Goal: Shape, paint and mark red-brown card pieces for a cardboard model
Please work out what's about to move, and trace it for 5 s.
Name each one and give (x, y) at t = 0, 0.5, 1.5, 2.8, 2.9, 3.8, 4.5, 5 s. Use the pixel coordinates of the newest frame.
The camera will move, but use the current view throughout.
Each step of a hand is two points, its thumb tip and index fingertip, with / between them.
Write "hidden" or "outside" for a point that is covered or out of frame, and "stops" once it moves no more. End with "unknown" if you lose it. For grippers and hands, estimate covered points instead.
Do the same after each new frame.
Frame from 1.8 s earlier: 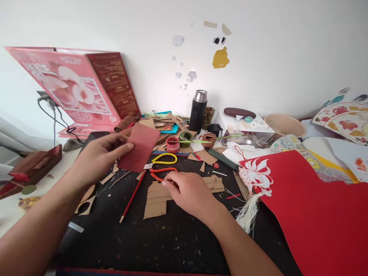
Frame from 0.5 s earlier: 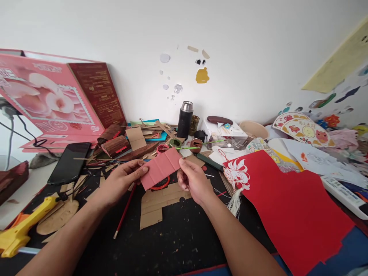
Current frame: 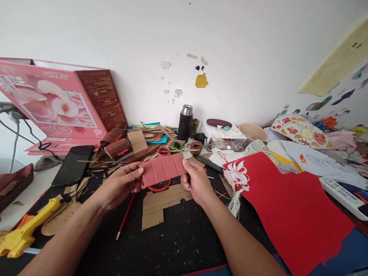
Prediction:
red-painted cardboard piece: (163, 169) (162, 170) (158, 163) (160, 171) (160, 171) (161, 169) (154, 154) (163, 160)
left hand: (146, 169)/(148, 170) (146, 169)/(146, 171) (142, 164)/(138, 170) (160, 175)/(160, 172) (162, 175)/(161, 173) (162, 173)/(156, 179) (147, 177)/(150, 173) (164, 176)/(162, 177)
right hand: (182, 158)/(185, 172) (180, 161)/(184, 174) (175, 164)/(182, 178) (166, 173)/(164, 173) (167, 173)/(165, 174) (166, 171)/(168, 179) (176, 164)/(171, 174) (166, 172)/(169, 180)

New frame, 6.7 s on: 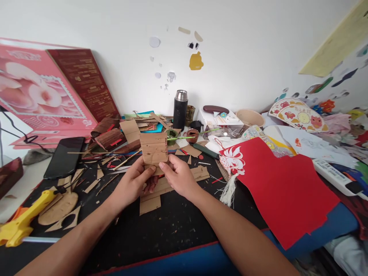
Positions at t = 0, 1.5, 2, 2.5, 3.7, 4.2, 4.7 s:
red-painted cardboard piece: (154, 153) (155, 155) (155, 150) (156, 154) (155, 157) (154, 158) (156, 161)
left hand: (160, 164)/(155, 164) (162, 164)/(157, 162) (157, 159)/(155, 154) (160, 164)/(159, 157) (159, 164)/(157, 155) (159, 161)/(158, 155) (158, 161)/(160, 155)

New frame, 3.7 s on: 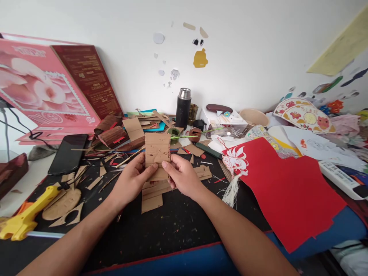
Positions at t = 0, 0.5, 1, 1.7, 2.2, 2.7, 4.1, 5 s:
red-painted cardboard piece: (158, 156) (157, 157) (158, 160) (158, 161) (157, 161) (157, 165) (156, 164) (157, 167)

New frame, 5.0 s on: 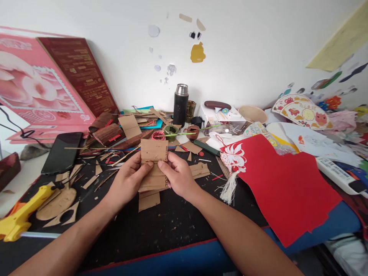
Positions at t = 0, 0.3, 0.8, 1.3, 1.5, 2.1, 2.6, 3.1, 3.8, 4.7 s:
red-painted cardboard piece: (154, 165) (156, 163) (157, 164) (153, 169) (155, 167) (155, 168) (155, 171) (155, 171) (157, 172) (155, 177)
left hand: (157, 160)/(158, 151) (159, 158)/(161, 151) (158, 160)/(162, 153) (156, 159)/(158, 153) (158, 157)/(159, 151) (156, 158)/(157, 151) (157, 158)/(156, 154) (158, 158)/(159, 153) (160, 159)/(158, 158) (157, 158)/(156, 158)

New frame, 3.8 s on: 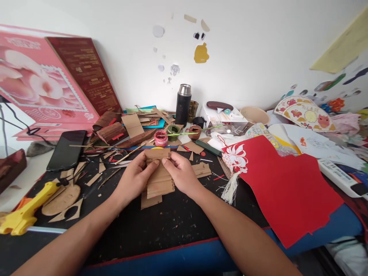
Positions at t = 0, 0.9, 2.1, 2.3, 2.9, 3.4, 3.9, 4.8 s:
red-painted cardboard piece: (159, 171) (158, 176) (155, 179) (156, 181) (158, 175) (151, 160) (151, 160) (148, 166)
left hand: (162, 158)/(160, 157) (160, 157)/(158, 157) (159, 156)/(159, 157) (159, 156)/(160, 157) (162, 164)/(159, 155) (145, 162)/(149, 160) (137, 143)/(140, 148) (134, 157)/(141, 157)
right hand: (160, 157)/(157, 160) (160, 158)/(159, 161) (158, 158)/(164, 167) (159, 159)/(163, 168) (162, 154)/(165, 161) (168, 149)/(165, 161) (169, 149)/(169, 161) (163, 157)/(170, 167)

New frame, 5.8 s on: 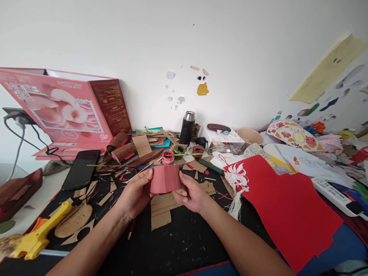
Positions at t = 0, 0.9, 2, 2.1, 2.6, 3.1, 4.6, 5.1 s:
red-painted cardboard piece: (166, 179) (169, 184) (166, 193) (165, 193) (166, 181) (167, 185) (174, 179) (169, 181)
left hand: (154, 171)/(156, 174) (163, 176)/(167, 180) (160, 171)/(159, 175) (159, 169)/(160, 174) (162, 172)/(160, 174) (163, 173)/(162, 173) (172, 184)/(172, 177) (163, 177)/(163, 174)
right hand: (179, 172)/(175, 184) (178, 173)/(174, 186) (177, 175)/(175, 188) (175, 177)/(175, 189) (176, 173)/(177, 187) (177, 173)/(177, 187) (185, 165)/(182, 179) (184, 166)/(180, 175)

